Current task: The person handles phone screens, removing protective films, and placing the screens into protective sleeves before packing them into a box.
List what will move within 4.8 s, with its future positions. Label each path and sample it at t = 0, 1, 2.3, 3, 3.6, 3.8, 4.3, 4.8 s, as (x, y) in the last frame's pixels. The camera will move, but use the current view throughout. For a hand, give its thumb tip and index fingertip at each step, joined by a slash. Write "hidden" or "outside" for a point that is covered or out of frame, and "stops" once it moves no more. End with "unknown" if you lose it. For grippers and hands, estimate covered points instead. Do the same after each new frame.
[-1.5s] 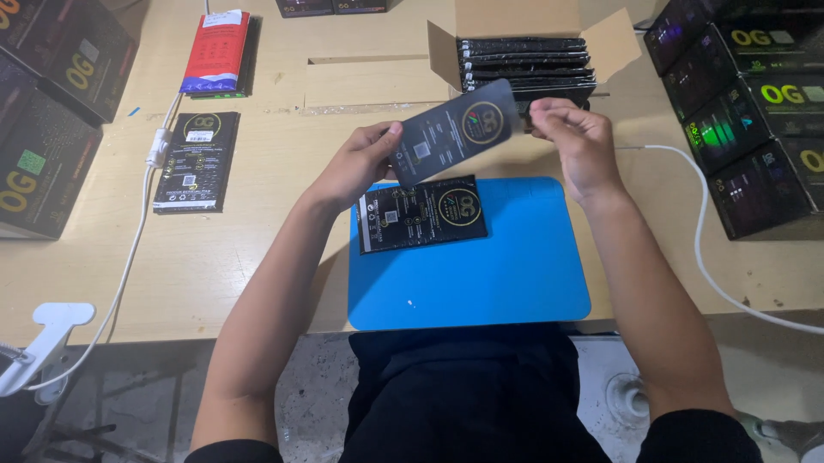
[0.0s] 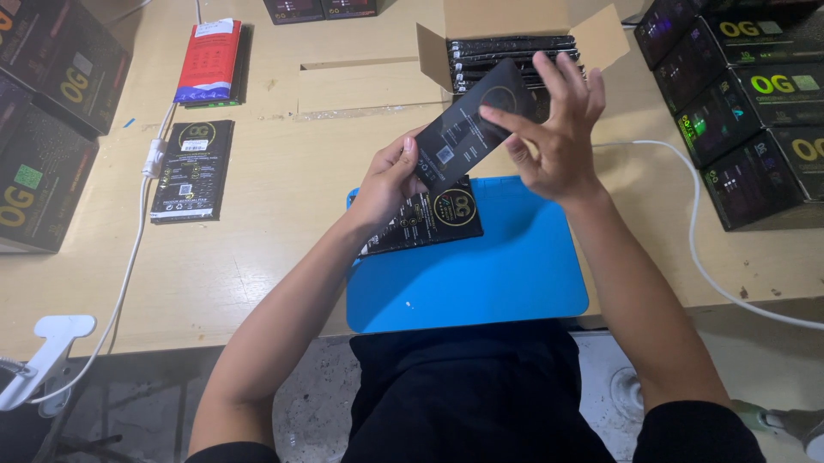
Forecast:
phone screen protector with black printed film: (474, 126) (472, 161) (461, 189) (451, 186) (444, 180) (454, 172) (531, 119) (522, 105)
black protective sleeve with gold logo: (425, 219) (425, 219) (425, 219) (425, 219) (425, 219) (425, 219) (422, 213) (411, 181)
left hand: (413, 139)/(441, 126) (460, 187)/(455, 166) (481, 208)/(454, 163) (441, 172)/(454, 153) (431, 170)/(446, 150) (427, 159)/(439, 137) (455, 259)/(448, 163) (462, 196)/(433, 126)
right hand: (507, 137)/(484, 110) (471, 158)/(474, 148) (461, 171)/(440, 140) (456, 191)/(466, 126) (433, 222)/(466, 115) (459, 192)/(495, 98) (561, 117)/(587, 65) (545, 111)/(593, 71)

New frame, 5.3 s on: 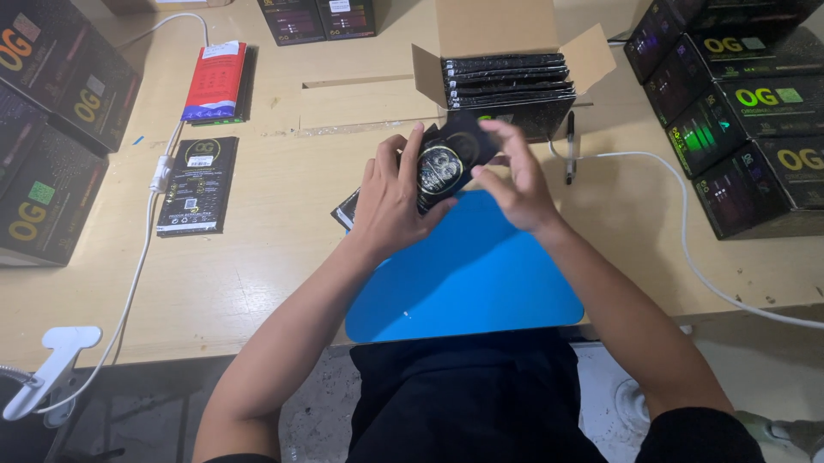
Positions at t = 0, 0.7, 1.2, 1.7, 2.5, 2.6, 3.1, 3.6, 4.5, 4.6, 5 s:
phone screen protector with black printed film: (461, 144) hidden hidden hidden hidden hidden (447, 259) (508, 209) (514, 143) (507, 162) (454, 257)
black protective sleeve with gold logo: (407, 188) (406, 200) (410, 195) (411, 201) (394, 197) (397, 193) (401, 190) (377, 160) (389, 166) (391, 169) (385, 187)
left hand: (454, 204)/(418, 124) (419, 206)/(408, 200) (416, 220)/(391, 204) (406, 233)/(395, 212) (413, 220)/(412, 224) (415, 211)/(418, 225) (397, 206)/(390, 201) (388, 159)/(340, 146) (441, 183)/(403, 120) (439, 185)/(405, 128) (400, 198)/(385, 198)
right hand: (474, 171)/(481, 124) (447, 230)/(451, 219) (451, 230)/(450, 234) (446, 241)/(443, 248) (439, 227)/(459, 223) (438, 221)/(460, 228) (467, 282)/(465, 273) (567, 215)/(601, 227) (573, 154)/(582, 130) (556, 173)/(570, 150) (491, 280)/(479, 261)

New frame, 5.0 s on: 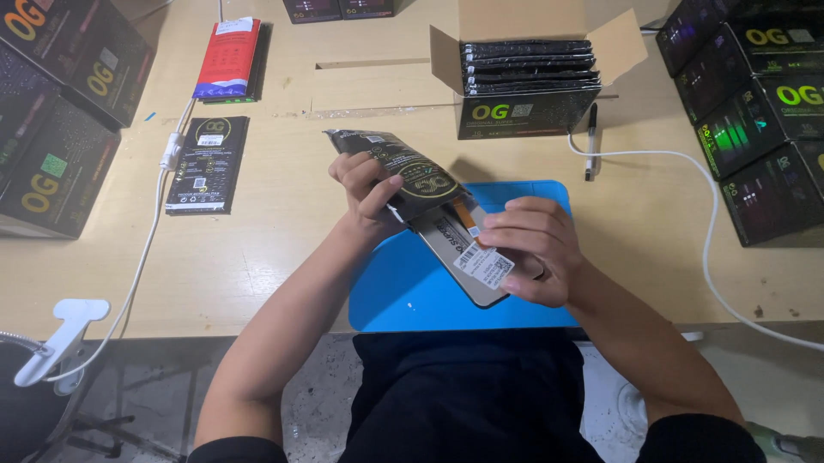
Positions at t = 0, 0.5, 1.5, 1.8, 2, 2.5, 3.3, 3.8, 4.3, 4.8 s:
phone screen protector with black printed film: (463, 251) (464, 230) hidden hidden hidden hidden hidden hidden hidden hidden
black protective sleeve with gold logo: (397, 174) (410, 173) (483, 154) (508, 18) (574, 8) (550, 48) hidden hidden hidden hidden
black OG cardboard box: (528, 89) (528, 89) (528, 89) (528, 89) (528, 89) (528, 89) (534, 79) (530, 80) (496, 118) (476, 217)
left hand: (411, 186)/(396, 186) (428, 181)/(413, 175) (455, 174)/(455, 159) (474, 60)/(463, 51) (542, 19)/(540, 2) (519, 40)/(517, 36) (511, 155)/(531, 67) (514, 128)/(534, 76) (495, 176)/(499, 136) (466, 275)/(487, 230)
right hand: (501, 276)/(489, 256) (488, 247)/(488, 246) (543, 148)/(562, 118) (572, 93)/(577, 68) (542, 111)/(551, 95) (584, 109)/(579, 100) (565, 155)/(559, 151) (586, 145)/(578, 142) (594, 196)/(624, 177) (511, 268)/(504, 233)

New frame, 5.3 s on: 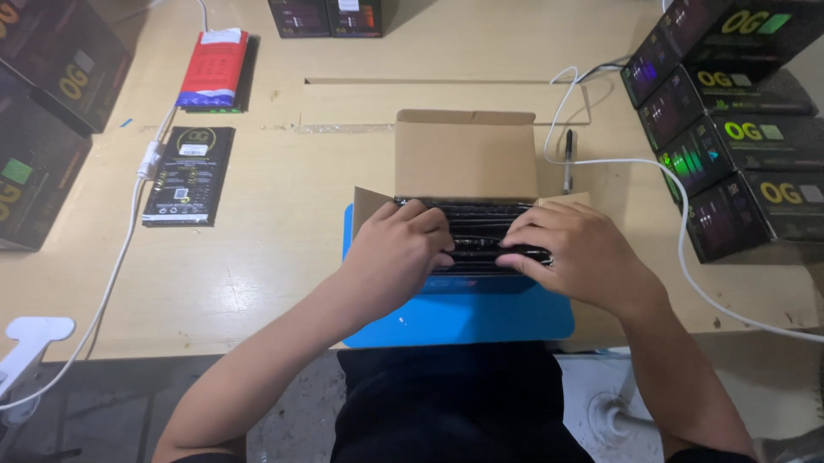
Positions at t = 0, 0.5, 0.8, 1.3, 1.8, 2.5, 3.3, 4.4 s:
black OG cardboard box: (469, 242) (467, 241) (468, 238) (466, 240) (462, 247) (469, 239) (459, 240) (445, 243)
left hand: (449, 260)/(443, 247) (467, 267)/(454, 244) (466, 291)/(452, 240) (499, 343)/(489, 282) (530, 327)/(488, 274) (429, 242)/(407, 183) (445, 280)/(435, 259) (425, 315)/(428, 244)
right hand: (505, 257)/(506, 245) (506, 248)/(509, 239) (506, 283)/(506, 247) (615, 209)/(592, 181) (527, 224)/(524, 188) (521, 227)/(525, 194) (520, 256)/(530, 250) (512, 288)/(531, 268)

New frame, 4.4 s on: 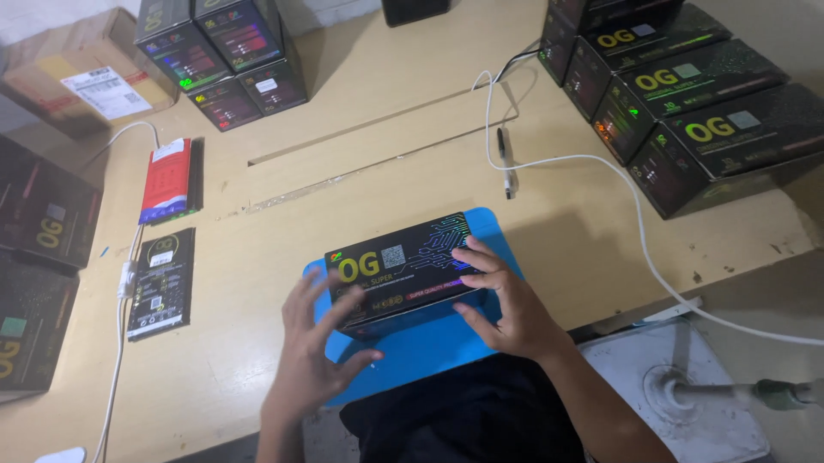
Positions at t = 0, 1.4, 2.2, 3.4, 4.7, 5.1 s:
black OG cardboard box: (404, 274) outside (566, 41) stops
black OG cardboard box: (239, 28) (239, 28) (239, 28) (207, 1) (384, 263) (399, 227)
left hand: (385, 355)/(361, 289) (641, 56)/outside (577, 73)/(549, 30) (336, 192)/(338, 171) (338, 230)/(373, 232) (305, 211)/(313, 187)
right hand: (457, 306)/(464, 284) (530, 288)/(522, 284) (481, 254)/(473, 263) (219, 44)/outside (450, 288)/(412, 181) (445, 260)/(434, 171)

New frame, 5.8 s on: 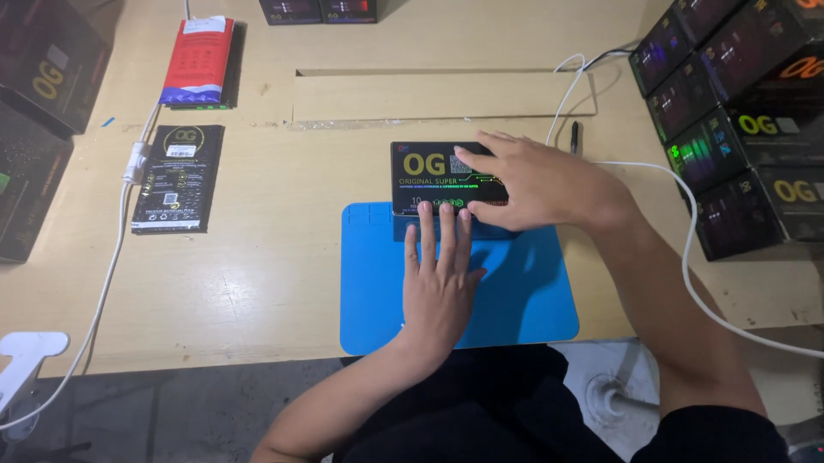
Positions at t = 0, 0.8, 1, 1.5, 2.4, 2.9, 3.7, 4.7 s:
left hand: (484, 271)/(465, 215) (487, 248)/(464, 214) (486, 249)/(463, 215) (495, 258)/(463, 217) (471, 272)/(463, 217) (423, 209)/(439, 190) (394, 167)/(377, 206) (485, 241)/(490, 144)
right hand: (473, 213)/(460, 160) (477, 213)/(457, 142) (471, 218)/(458, 140) (472, 216)/(479, 160) (488, 119)/(488, 80) (504, 153)/(483, 121) (530, 167)/(502, 149) (522, 205)/(503, 153)

